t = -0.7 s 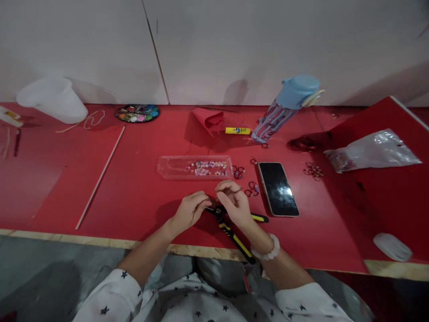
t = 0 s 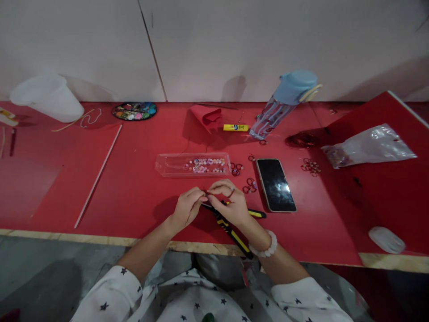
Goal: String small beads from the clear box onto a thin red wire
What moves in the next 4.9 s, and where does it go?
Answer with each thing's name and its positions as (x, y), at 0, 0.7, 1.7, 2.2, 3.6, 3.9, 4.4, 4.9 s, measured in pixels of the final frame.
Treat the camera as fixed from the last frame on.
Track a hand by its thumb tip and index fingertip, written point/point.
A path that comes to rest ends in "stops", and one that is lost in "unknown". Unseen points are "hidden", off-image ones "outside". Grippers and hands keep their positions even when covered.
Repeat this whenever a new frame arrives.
left hand: (205, 196)/(205, 204) (205, 192)/(205, 203) (209, 189)/(203, 199) (206, 189)/(199, 201) (209, 195)/(210, 193) stops
right hand: (209, 194)/(207, 196) (208, 193)/(210, 196) (211, 188)/(209, 192) (207, 194)/(210, 197) (218, 181)/(215, 190) (228, 173)/(224, 180) (212, 186)/(214, 192) (212, 186)/(213, 191)

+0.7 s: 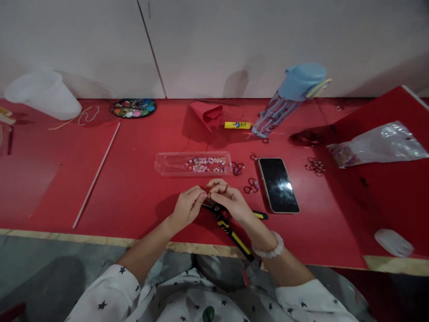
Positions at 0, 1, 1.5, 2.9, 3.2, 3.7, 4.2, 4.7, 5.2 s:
left hand: (205, 194)/(205, 204) (209, 191)/(203, 200) (206, 191)/(198, 202) (209, 197)/(210, 194) (207, 195)/(209, 191) (208, 195)/(210, 192) (209, 196)/(210, 193) (206, 194)/(208, 193) (204, 193)/(201, 190)
right hand: (208, 195)/(210, 198) (211, 189)/(209, 193) (207, 196)/(210, 199) (218, 182)/(215, 191) (229, 174)/(225, 181) (212, 187)/(214, 193) (213, 187)/(213, 192) (213, 192)/(217, 193) (211, 188)/(211, 185)

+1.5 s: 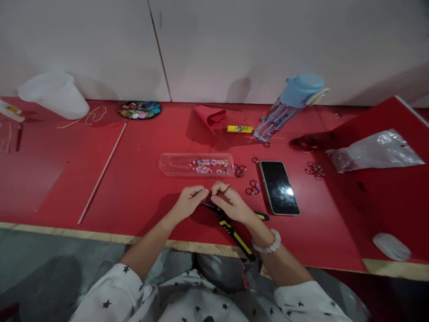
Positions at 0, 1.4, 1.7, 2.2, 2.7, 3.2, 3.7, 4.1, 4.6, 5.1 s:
left hand: (211, 189)/(202, 201) (213, 195)/(214, 193) (212, 194)/(213, 191) (212, 193)/(214, 191) (213, 195)/(213, 192) (211, 192)/(212, 192) (209, 191)/(205, 189) (208, 189)/(203, 187) (211, 192)/(206, 193) (210, 190)/(208, 192)
right hand: (211, 195)/(214, 198) (223, 181)/(219, 190) (233, 174)/(229, 181) (216, 186)/(218, 192) (217, 186)/(217, 191) (217, 191)/(221, 192) (215, 187)/(215, 185) (213, 189)/(211, 184) (213, 191)/(209, 191) (211, 191)/(210, 195)

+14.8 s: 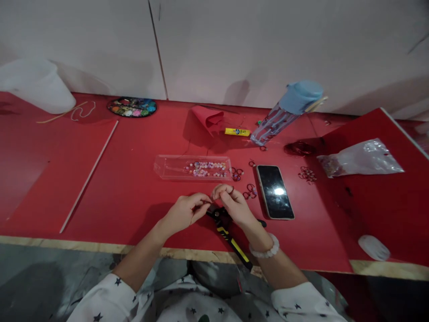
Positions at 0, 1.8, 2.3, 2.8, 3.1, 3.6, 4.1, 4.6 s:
thin red wire: (211, 199) (205, 195) (204, 194) (203, 193) (206, 192) (208, 195) (212, 202) (212, 202)
left hand: (208, 205)/(211, 204) (207, 194)/(202, 196) (207, 195)/(202, 197) (204, 194)/(200, 196) (208, 197)/(199, 197) (209, 197)/(202, 202) (212, 203)/(202, 215) (213, 204)/(205, 214)
right hand: (222, 192)/(216, 199) (293, 183)/(283, 188) (292, 185)/(283, 190) (270, 183)/(264, 184) (207, 189)/(207, 193) (211, 193)/(211, 199) (210, 201)/(217, 209) (212, 201)/(217, 208)

